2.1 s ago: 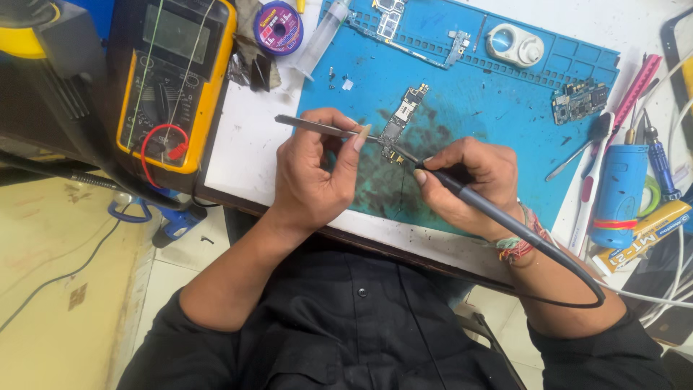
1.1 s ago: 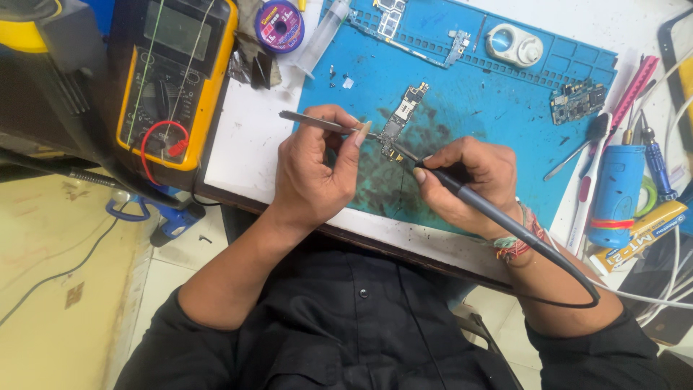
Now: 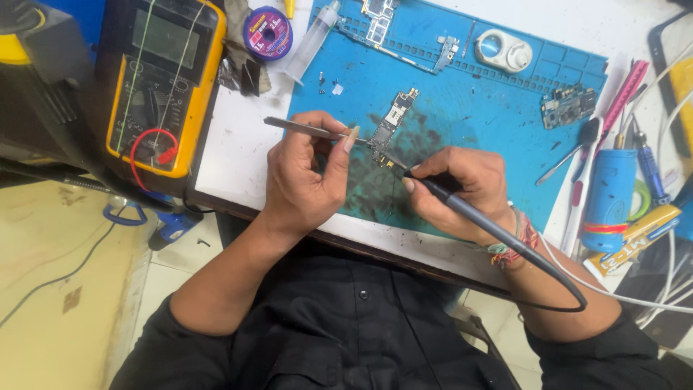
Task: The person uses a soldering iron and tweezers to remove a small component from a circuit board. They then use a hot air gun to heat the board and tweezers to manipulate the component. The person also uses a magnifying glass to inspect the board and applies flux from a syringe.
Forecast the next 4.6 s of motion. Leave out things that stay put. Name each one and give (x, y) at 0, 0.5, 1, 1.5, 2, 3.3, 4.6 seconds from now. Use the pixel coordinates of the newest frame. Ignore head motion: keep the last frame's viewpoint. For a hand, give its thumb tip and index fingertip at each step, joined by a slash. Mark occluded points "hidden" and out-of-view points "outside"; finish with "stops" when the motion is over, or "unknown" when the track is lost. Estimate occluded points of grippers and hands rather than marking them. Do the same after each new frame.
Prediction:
gray soldering iron: (449, 199) (448, 195) (446, 196) (458, 181) (458, 186) (451, 187) (452, 189)
narrow phone circuit board: (389, 126) (389, 126) (389, 126) (389, 126) (372, 121) stops
right hand: (410, 180)/(422, 175) (410, 177)/(424, 172) (409, 180)/(421, 174) (422, 156)/(435, 153) (420, 169)/(432, 165) (415, 171)/(426, 165) (414, 174)/(425, 170)

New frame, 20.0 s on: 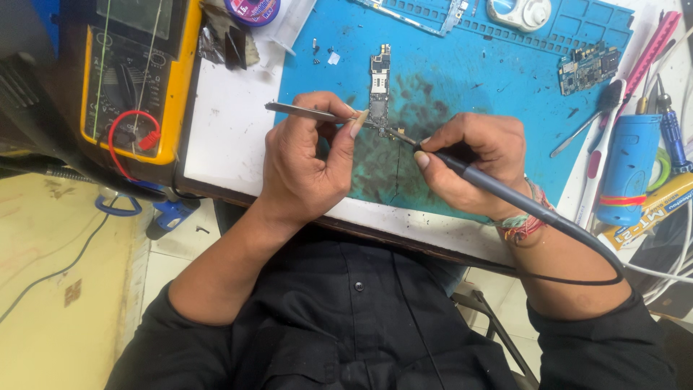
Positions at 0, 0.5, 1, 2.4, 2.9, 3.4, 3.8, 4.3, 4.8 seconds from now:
metal tweezers: (319, 115) (319, 115) (320, 115) (290, 115) (289, 117) (292, 114) (312, 112) stops
gray soldering iron: (463, 171) (463, 170) (462, 169) (435, 168) (424, 160) (432, 160) (482, 147) (482, 160) (476, 162)
narrow phone circuit board: (379, 91) (379, 91) (379, 91) (380, 91) (379, 98) (362, 117) (368, 121) stops
left hand: (357, 121)/(347, 111) (357, 121)/(347, 111) (357, 121)/(347, 111) (334, 116)/(314, 104) (335, 115)/(313, 109) (338, 114)/(319, 107) (353, 117)/(341, 103) (355, 117)/(345, 107) (356, 117)/(346, 109)
right hand: (424, 152)/(435, 149) (425, 152)/(436, 149) (424, 152)/(435, 147) (405, 142)/(404, 119) (385, 147)/(404, 111) (401, 134)/(404, 107) (441, 125)/(450, 112) (435, 142)/(445, 136) (430, 143)/(440, 137)

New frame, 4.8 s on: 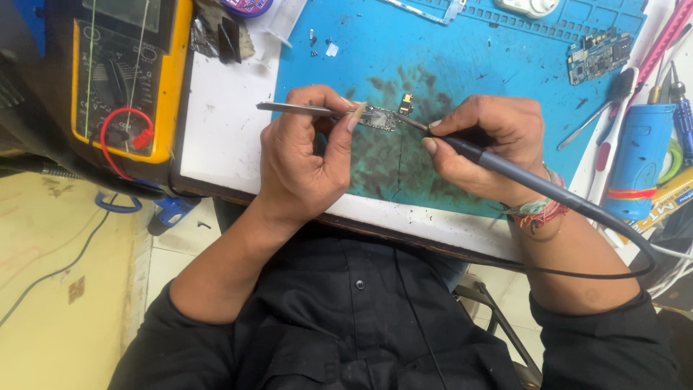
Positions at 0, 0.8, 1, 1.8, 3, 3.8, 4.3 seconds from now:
gray soldering iron: (480, 157) (479, 158) (479, 158) (478, 159) (478, 158) (480, 148) (448, 136)
narrow phone circuit board: (367, 116) (367, 116) (367, 116) (367, 116) (367, 116) (367, 116) (375, 129)
right hand: (432, 138)/(442, 131) (431, 140)/(441, 133) (432, 141)/(440, 133) (430, 141)/(441, 133) (431, 141)/(441, 133) (431, 123)/(445, 107) (406, 126)/(432, 74)

